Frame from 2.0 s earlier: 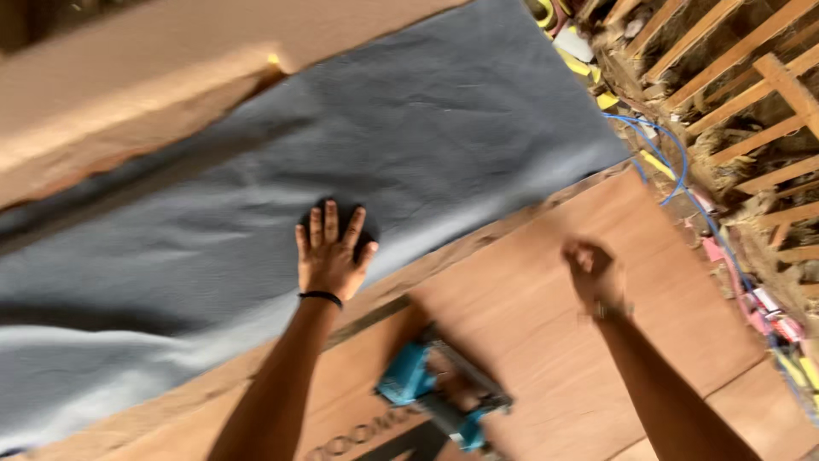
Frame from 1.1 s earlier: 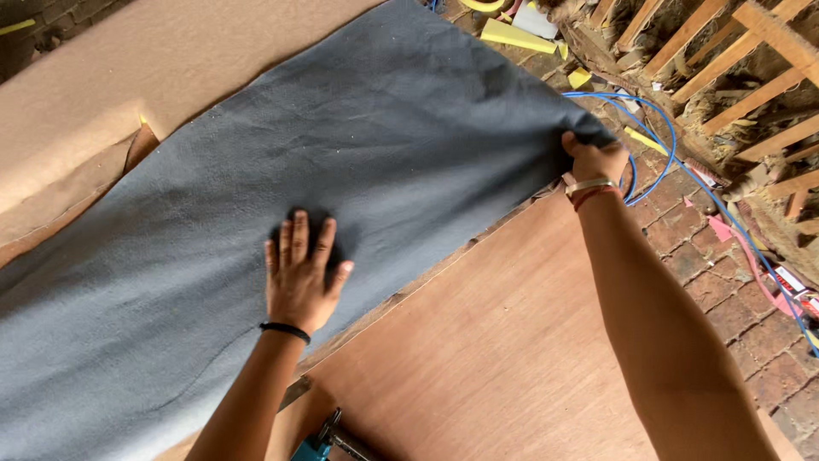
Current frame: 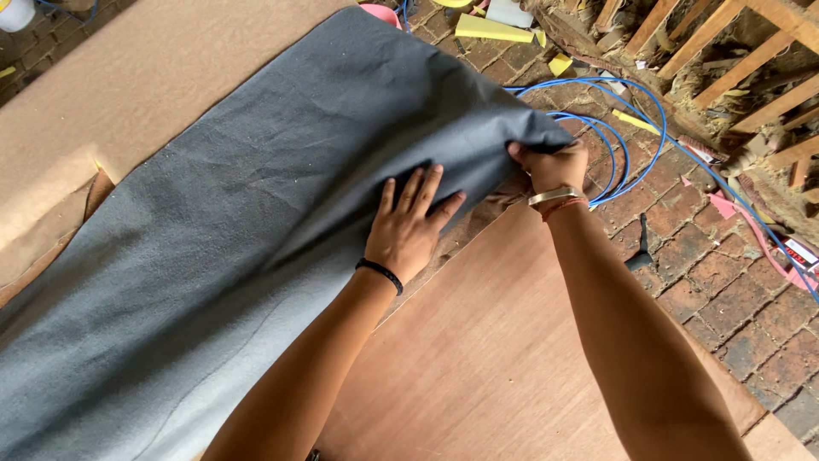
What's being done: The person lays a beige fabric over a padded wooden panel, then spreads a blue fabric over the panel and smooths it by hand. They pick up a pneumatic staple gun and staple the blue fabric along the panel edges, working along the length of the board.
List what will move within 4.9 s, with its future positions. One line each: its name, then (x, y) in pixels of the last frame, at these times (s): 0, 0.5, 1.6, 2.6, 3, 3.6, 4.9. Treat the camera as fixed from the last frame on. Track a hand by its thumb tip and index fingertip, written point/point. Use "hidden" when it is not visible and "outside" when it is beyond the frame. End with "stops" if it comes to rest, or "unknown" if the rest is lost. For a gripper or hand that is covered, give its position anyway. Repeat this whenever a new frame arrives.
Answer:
blue fabric sheet: (250, 237) (252, 231) (243, 229) (217, 256) (226, 252) (211, 265) (156, 327)
teal pneumatic staple gun: hidden hidden hidden outside (557, 228) (550, 201) (397, 309)
left hand: (433, 229)/(461, 193) (475, 201)/(493, 168) (480, 200)/(502, 173) (475, 202)/(483, 153) (478, 202)/(485, 152) (432, 231)/(464, 206) (168, 288)/(112, 262)
right hand: (511, 146)/(522, 133) (516, 155)/(525, 145) (528, 157)/(541, 151) outside (537, 241)/(551, 247) (537, 203)/(544, 214) (406, 301)/(414, 309)

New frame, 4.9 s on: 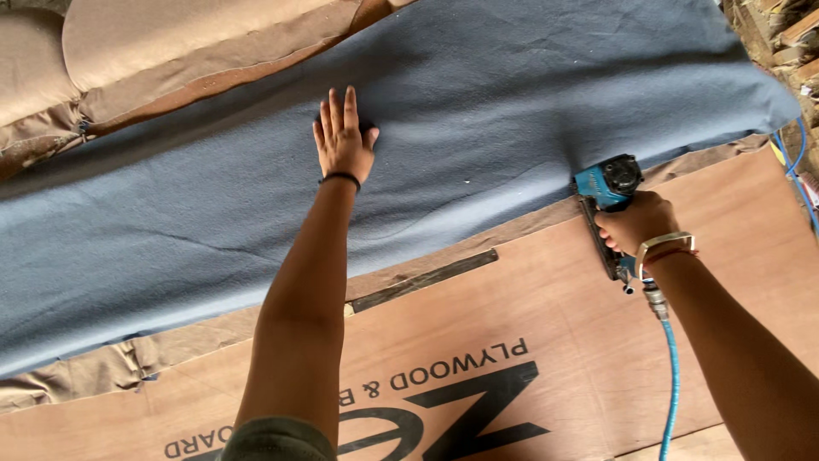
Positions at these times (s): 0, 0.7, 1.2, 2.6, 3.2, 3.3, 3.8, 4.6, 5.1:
blue fabric sheet: (358, 160) (360, 167) (315, 179) (342, 170) (341, 157) (342, 163) (338, 163) (352, 172) (345, 170)
teal pneumatic staple gun: (614, 215) (628, 217) (616, 204) (547, 267) (561, 278) stops
left hand: (379, 130)/(349, 86) (367, 91)/(359, 93) (386, 210)/(378, 197) (438, 259)/(425, 228) (445, 254)/(441, 228) (446, 254)/(442, 228) (443, 255)/(439, 228) (449, 262)/(446, 233) (374, 197)/(352, 167)
right hand: (598, 216)/(602, 225) (612, 218)/(614, 227) (596, 204)/(603, 212) (533, 276)/(548, 242) (460, 109)/(464, 65) (457, 103)/(463, 83) (471, 85)/(469, 76) (466, 258)/(469, 213) (464, 257)/(466, 214)

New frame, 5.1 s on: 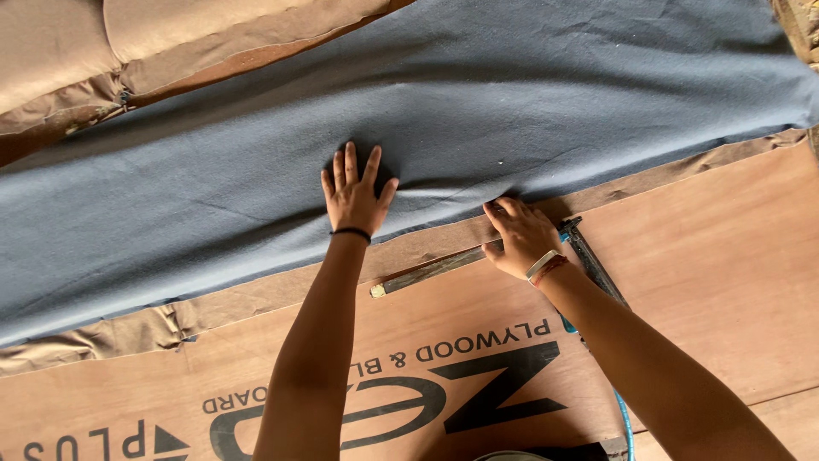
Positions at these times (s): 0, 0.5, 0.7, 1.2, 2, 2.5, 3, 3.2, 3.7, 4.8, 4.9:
blue fabric sheet: (371, 154) (376, 142) (378, 144) (380, 152) (388, 148) (389, 146) (374, 146) (362, 151) (320, 155) (245, 174) (241, 176)
teal pneumatic staple gun: (582, 271) (582, 271) (582, 271) (582, 271) (557, 277) (720, 188) (621, 203) (585, 207) (463, 227) (298, 261) (288, 266)
left hand: (398, 182)/(377, 151) (433, 118)/(420, 67) (429, 98)/(423, 71) (428, 79)/(429, 74) (542, 227)/(572, 210) (571, 238)/(579, 197) (521, 241)/(526, 203) (424, 252)/(417, 219) (364, 254)/(352, 229) (235, 286)/(218, 267) (228, 291)/(209, 272)
right hand: (485, 246)/(489, 203) (483, 245)/(488, 202) (484, 245)/(489, 203) (486, 246)/(488, 204) (553, 314)/(564, 278) (705, 196)/(709, 204) (613, 210)/(620, 217) (568, 216)/(576, 223) (442, 240)/(455, 249) (274, 280)/(290, 286) (266, 282)/(278, 286)

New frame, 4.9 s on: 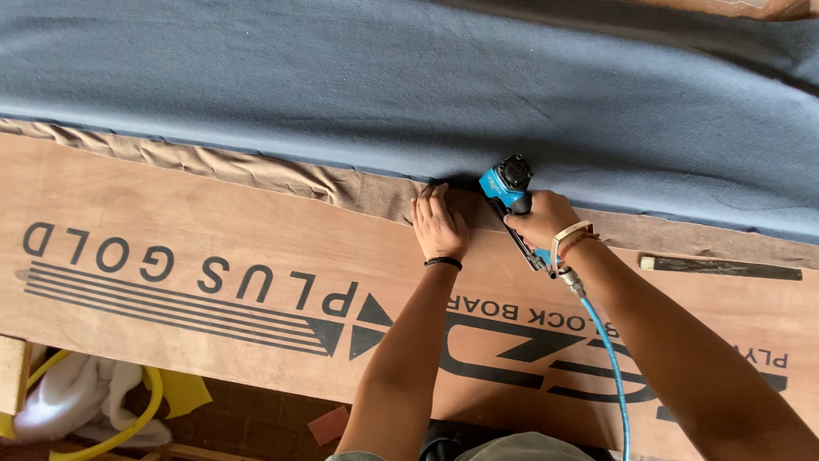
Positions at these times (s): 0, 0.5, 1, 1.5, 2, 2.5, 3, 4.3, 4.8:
blue fabric sheet: (473, 102) (494, 109) (713, 112) stops
teal pneumatic staple gun: (518, 211) (637, 344) outside outside outside outside outside outside outside
left hand: (451, 210)/(443, 183) (450, 213)/(435, 194) (621, 361)/(635, 351) (766, 456)/(778, 453) (799, 432)/(798, 425) (751, 451)/(745, 437) outside outside outside
right hand: (510, 218)/(521, 228) (618, 346)/(627, 343) outside outside outside outside outside outside outside

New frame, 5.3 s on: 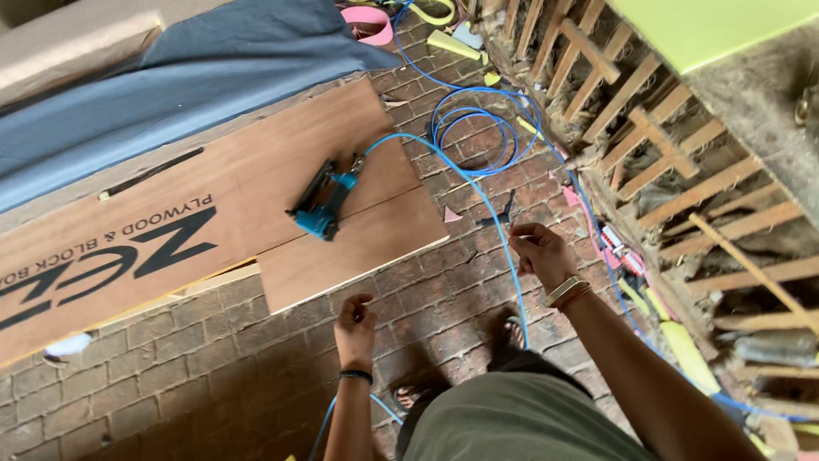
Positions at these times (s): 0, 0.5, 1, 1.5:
teal pneumatic staple gun: (325, 199) (325, 199) (325, 199) (313, 219)
left hand: (369, 315)/(370, 301) (401, 285)/(398, 277) (358, 222)/(339, 210) (338, 228)/(334, 201)
right hand: (513, 238)/(511, 235) (497, 219)/(491, 216) (485, 181)/(482, 180) (459, 168)/(457, 169)

